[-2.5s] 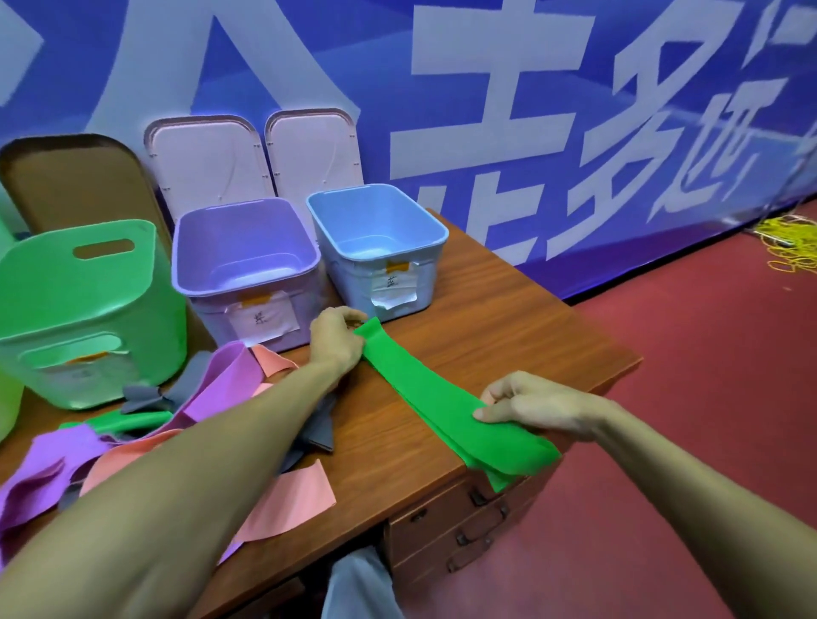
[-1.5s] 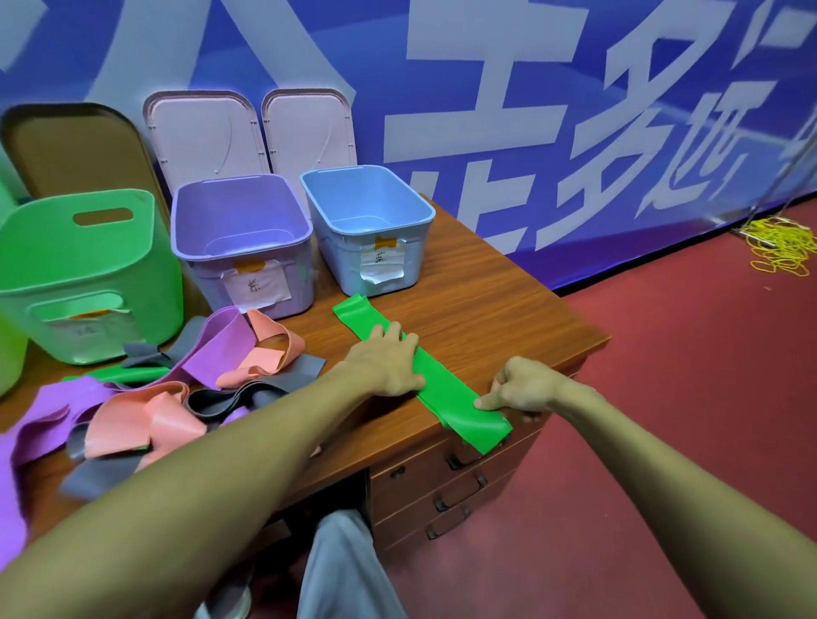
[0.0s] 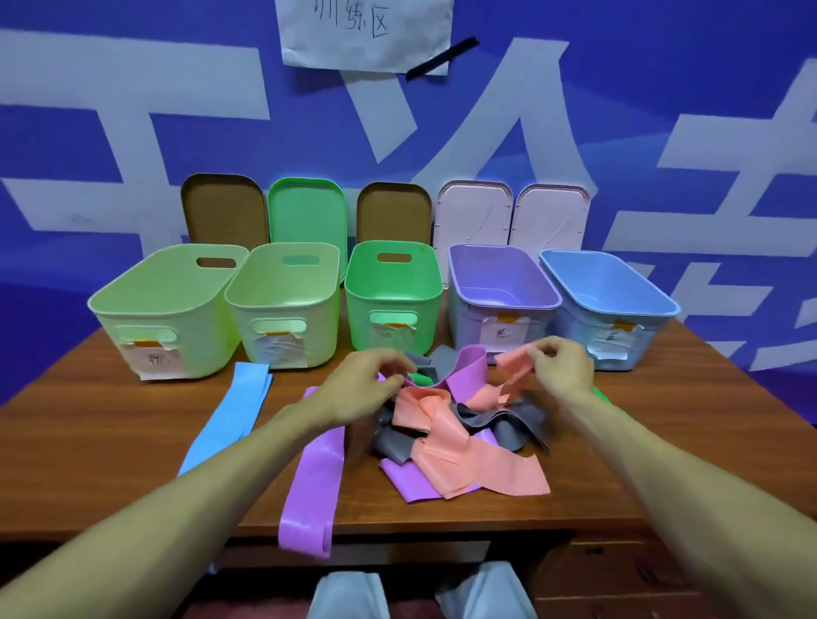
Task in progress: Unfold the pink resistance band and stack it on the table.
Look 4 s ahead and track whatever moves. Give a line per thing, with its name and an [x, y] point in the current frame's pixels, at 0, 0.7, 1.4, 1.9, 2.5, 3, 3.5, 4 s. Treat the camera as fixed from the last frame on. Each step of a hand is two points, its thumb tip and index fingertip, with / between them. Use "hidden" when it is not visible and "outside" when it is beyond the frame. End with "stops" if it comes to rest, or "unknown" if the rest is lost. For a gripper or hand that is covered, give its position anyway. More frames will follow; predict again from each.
pink resistance band: [508, 376] [504, 337] [554, 413] [337, 330] [55, 444] [60, 454] [75, 439] [73, 465]
left hand: [400, 375]/[416, 371] [449, 297]/[468, 326] [464, 272]/[464, 241] [374, 304]/[379, 286] [165, 428]/[178, 434] [124, 470]/[116, 463] [133, 467]/[167, 438] [273, 414]/[289, 404]
right hand: [532, 350]/[524, 353] [488, 294]/[484, 295] [496, 301]/[490, 310] [373, 196]/[375, 202] [233, 291]/[225, 291] [202, 368]/[196, 367] [225, 376]/[213, 364] [337, 359]/[331, 361]

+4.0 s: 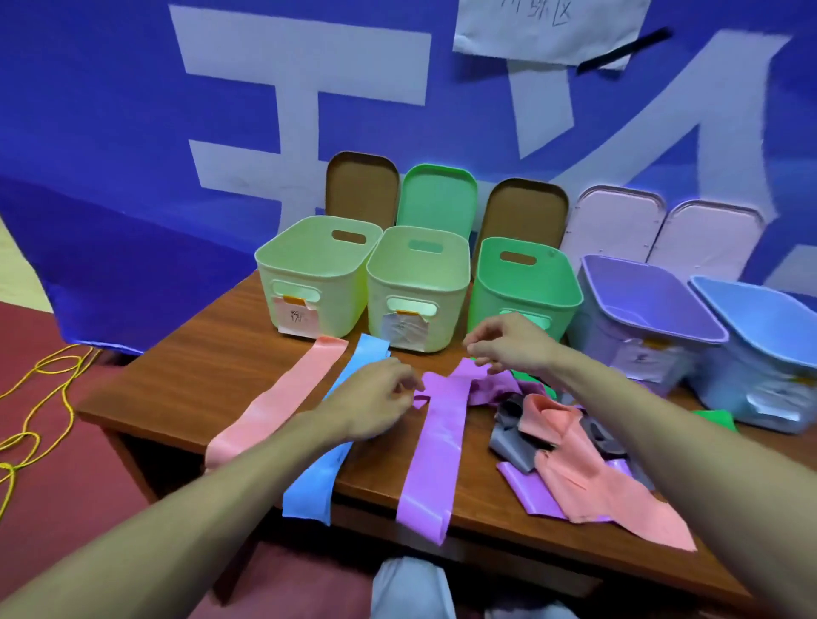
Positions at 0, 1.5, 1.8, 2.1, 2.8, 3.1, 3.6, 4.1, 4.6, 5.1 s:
purple resistance band: [438, 449] [492, 367] [478, 347] [517, 293] [424, 342] [309, 377] [224, 377] [243, 375] [249, 360] [223, 396]
left hand: [407, 392]/[419, 385] [477, 339]/[473, 324] [478, 315]/[469, 308] [445, 283]/[461, 288] [413, 371]/[425, 374] [307, 372]/[295, 389] [212, 379]/[203, 381] [216, 393]/[251, 372] [252, 388]/[257, 386] [419, 381]/[409, 391]
right hand: [472, 351]/[466, 351] [506, 391]/[516, 356] [526, 305]/[534, 306] [522, 248]/[519, 240] [464, 233]/[470, 236] [398, 281]/[393, 285] [288, 306]/[291, 311] [294, 348]/[290, 331] [362, 355]/[354, 352] [505, 398]/[499, 377]

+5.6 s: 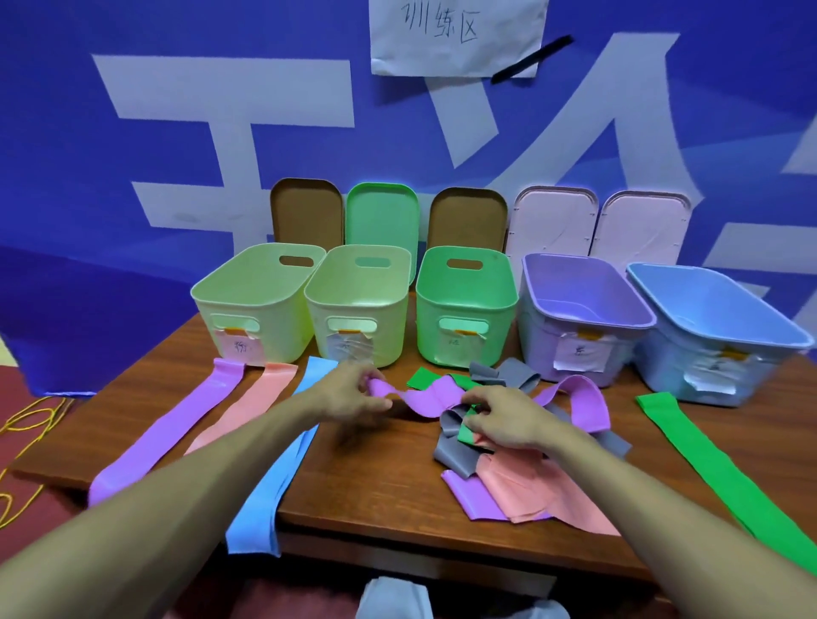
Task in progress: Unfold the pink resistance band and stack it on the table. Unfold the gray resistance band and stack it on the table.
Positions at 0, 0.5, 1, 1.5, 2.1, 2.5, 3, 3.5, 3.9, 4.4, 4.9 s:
purple resistance band: [428, 398] [418, 371] [410, 353] [340, 337] [107, 439] [120, 439] [146, 437] [134, 444] [148, 426] stops
pink resistance band: [511, 459] [511, 459] [511, 459] [511, 459] [511, 459] [511, 459] [511, 459] [511, 459] [511, 459] [505, 440] [516, 434]
left hand: [393, 402]/[384, 386] [403, 330]/[401, 323] [418, 230]/[416, 247] [351, 352]/[361, 349] [128, 417]/[126, 433] [134, 435]/[132, 438] [150, 439]/[184, 412] [182, 408]/[194, 405] [305, 395]/[329, 383] [481, 431]/[481, 420] [482, 398]/[478, 401]
right hand: [469, 413]/[460, 397] [448, 362]/[451, 340] [434, 254]/[432, 253] [380, 235]/[369, 218] [240, 323]/[236, 318] [222, 349]/[219, 344] [239, 373]/[237, 369] [273, 377]/[271, 381] [391, 367]/[387, 372] [536, 414]/[539, 415] [535, 403]/[540, 389]

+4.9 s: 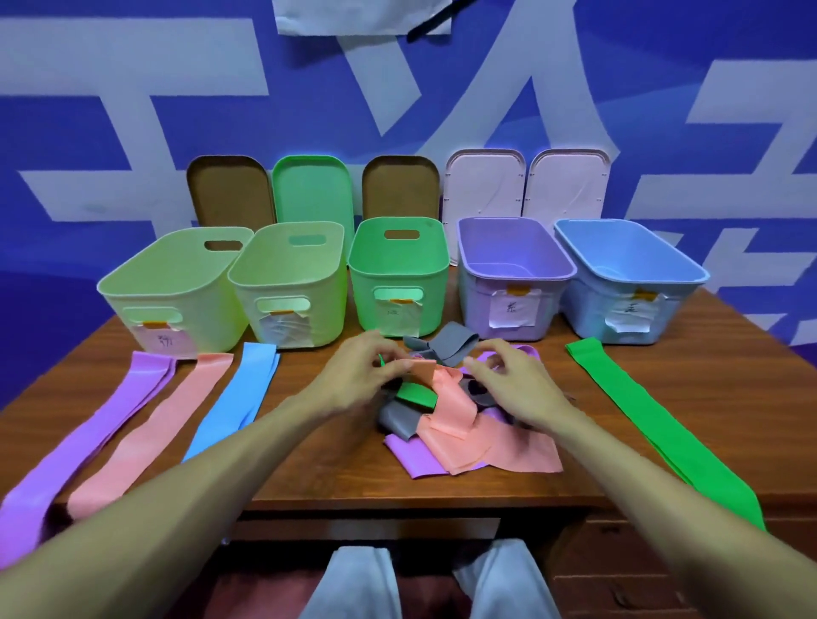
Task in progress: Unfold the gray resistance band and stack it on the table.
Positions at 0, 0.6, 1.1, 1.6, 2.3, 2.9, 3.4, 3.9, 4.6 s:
pink resistance band: [444, 389] [443, 302] [402, 282] [273, 291] [135, 426] [151, 420] [161, 403] [143, 432] [143, 432]
pink resistance band: [492, 447] [492, 447] [492, 447] [492, 447] [492, 447] [492, 447] [492, 447] [492, 447] [473, 438]
left hand: [414, 360]/[412, 364] [417, 198]/[422, 212] [333, 159]/[367, 189] [278, 340]/[285, 326] [88, 476]/[86, 475] [105, 459]/[143, 418] [157, 428]/[180, 413] [379, 396]/[390, 386] [453, 444]/[441, 432]
right hand: [466, 359]/[472, 346] [434, 249]/[432, 249] [380, 142]/[376, 138] [332, 149]/[330, 137] [225, 318]/[216, 313] [225, 354]/[213, 347] [268, 351]/[254, 348] [425, 347]/[424, 346] [491, 392]/[479, 395]

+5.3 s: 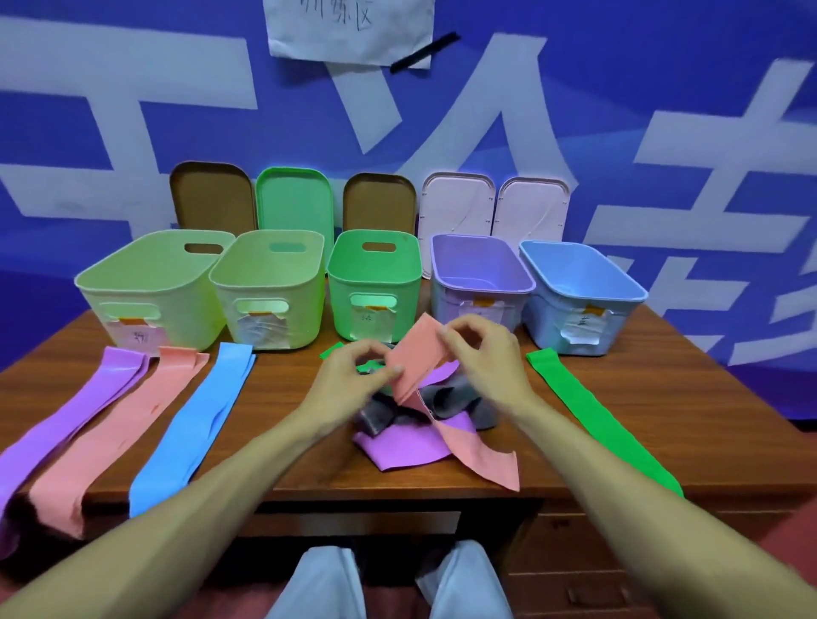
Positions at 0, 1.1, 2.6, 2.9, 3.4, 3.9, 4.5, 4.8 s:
pink resistance band: [428, 376] [235, 340] [139, 417] [110, 406] [58, 404] [109, 408] [144, 400] [145, 394]
left hand: [401, 369]/[398, 363] [213, 327]/[207, 352] [125, 432]/[105, 416] [117, 434]/[99, 426] [34, 441]/[37, 445] [72, 440]/[90, 419] [152, 408]/[174, 382] [156, 399]/[183, 373]
right hand: [440, 328]/[439, 339] [276, 197]/[275, 201] [174, 335]/[169, 335] [134, 309]/[121, 302] [126, 291]/[121, 287] [169, 316]/[165, 311] [189, 346]/[188, 340] [201, 337]/[197, 334]

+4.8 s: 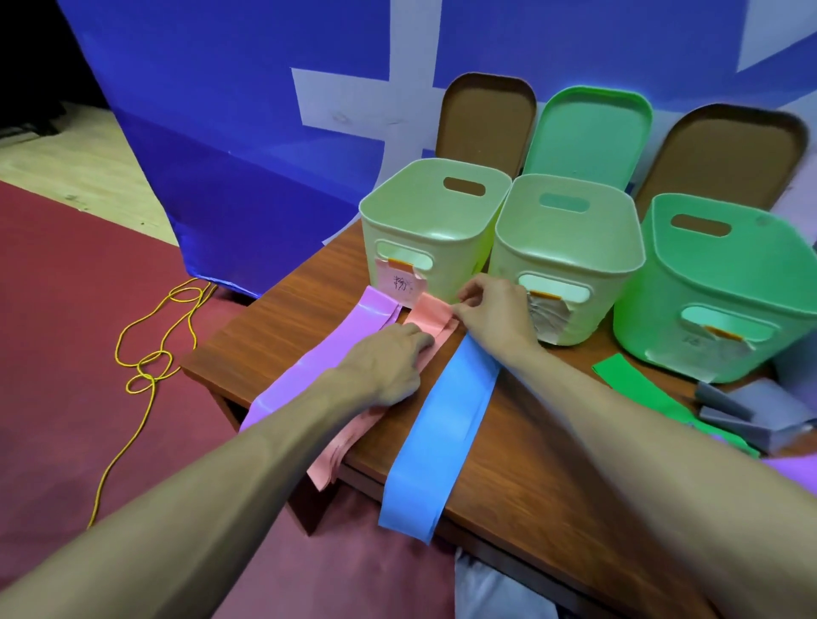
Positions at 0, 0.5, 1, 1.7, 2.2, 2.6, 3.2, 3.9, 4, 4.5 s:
pink resistance band: [402, 357] [372, 385] stops
gray resistance band: [711, 512] [711, 512] [752, 522] [756, 522] outside outside outside [585, 453] [571, 462] [552, 465]
left hand: [407, 362]/[431, 338] [499, 379]/[508, 364] [730, 522]/[724, 492] [716, 517]/[729, 507] [765, 485]/[772, 484] outside outside [562, 503]/[568, 491] [554, 511]/[557, 495] [551, 480]/[576, 424]
right hand: [462, 304]/[458, 299] [657, 378]/[645, 355] outside outside outside outside outside [671, 315]/[654, 289] [641, 332]/[618, 302] [589, 358]/[578, 350]

